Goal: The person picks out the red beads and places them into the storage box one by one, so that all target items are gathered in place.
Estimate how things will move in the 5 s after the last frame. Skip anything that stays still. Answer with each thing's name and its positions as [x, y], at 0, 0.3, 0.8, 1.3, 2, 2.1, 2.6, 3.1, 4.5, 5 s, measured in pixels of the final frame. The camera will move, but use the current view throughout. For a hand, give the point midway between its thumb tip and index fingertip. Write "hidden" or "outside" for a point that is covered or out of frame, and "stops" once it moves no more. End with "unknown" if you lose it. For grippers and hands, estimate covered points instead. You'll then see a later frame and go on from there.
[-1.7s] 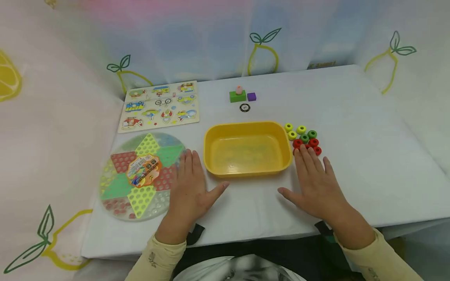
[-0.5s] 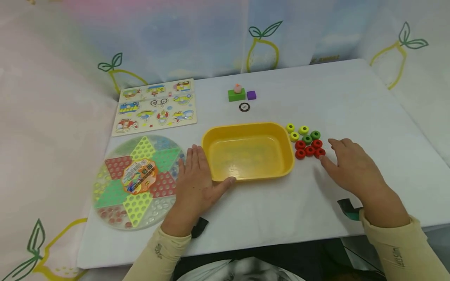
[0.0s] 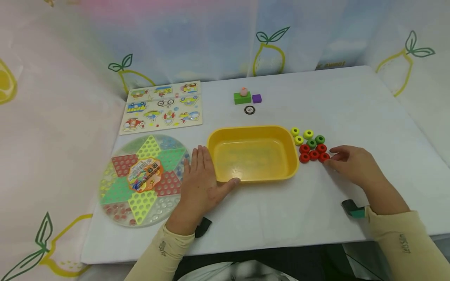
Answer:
red bead: [324, 158] [324, 157] [324, 157] [321, 146] [239, 137] [233, 139] [221, 146] [221, 147] stops
right hand: [325, 158] [324, 158] [321, 158] [315, 146] [234, 138] [228, 139] [216, 148] [216, 149] [313, 138] [327, 154]

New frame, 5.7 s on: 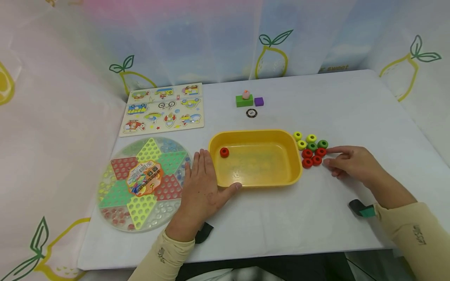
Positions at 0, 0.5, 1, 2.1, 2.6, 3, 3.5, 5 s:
red bead: [321, 152] [321, 152] [320, 152] [289, 138] [248, 142] [241, 148] [235, 151] [235, 152]
right hand: [321, 158] [321, 156] [319, 155] [285, 140] [245, 145] [238, 151] [230, 154] [307, 139]

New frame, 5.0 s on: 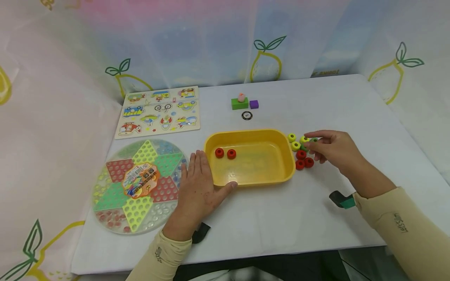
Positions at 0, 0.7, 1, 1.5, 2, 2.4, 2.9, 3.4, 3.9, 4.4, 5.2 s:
red bead: [309, 162] [309, 162] [309, 162] [311, 156] [286, 145] [257, 145] [246, 152] stops
right hand: [300, 140] [306, 160] [304, 163] [305, 156] [280, 146] [251, 147] [240, 154] [238, 155] [252, 144] [304, 150] [299, 164]

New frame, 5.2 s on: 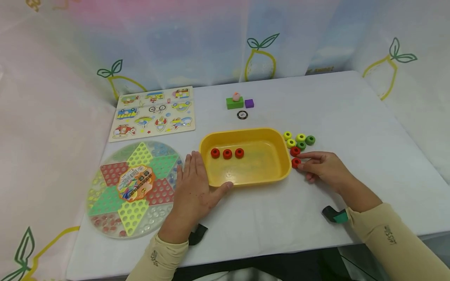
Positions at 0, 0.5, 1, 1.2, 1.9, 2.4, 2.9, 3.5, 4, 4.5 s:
red bead: [296, 162] [296, 163] [300, 156] [299, 145] [253, 143] [251, 147] [251, 150] [247, 149] stops
right hand: [295, 162] [293, 163] [297, 156] [296, 145] [250, 144] [247, 149] [249, 148] [299, 141] [295, 150] [291, 151]

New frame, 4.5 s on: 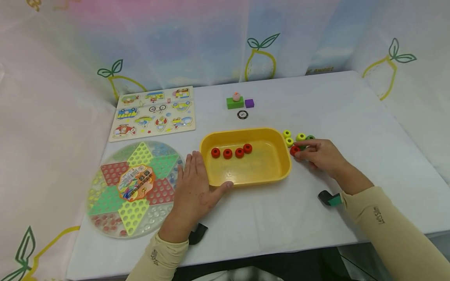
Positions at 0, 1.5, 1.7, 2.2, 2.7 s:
red bead: [295, 151] [256, 140] [249, 144] [237, 155] [231, 174]
right hand: [291, 150] [252, 142] [244, 145] [233, 155] [235, 155]

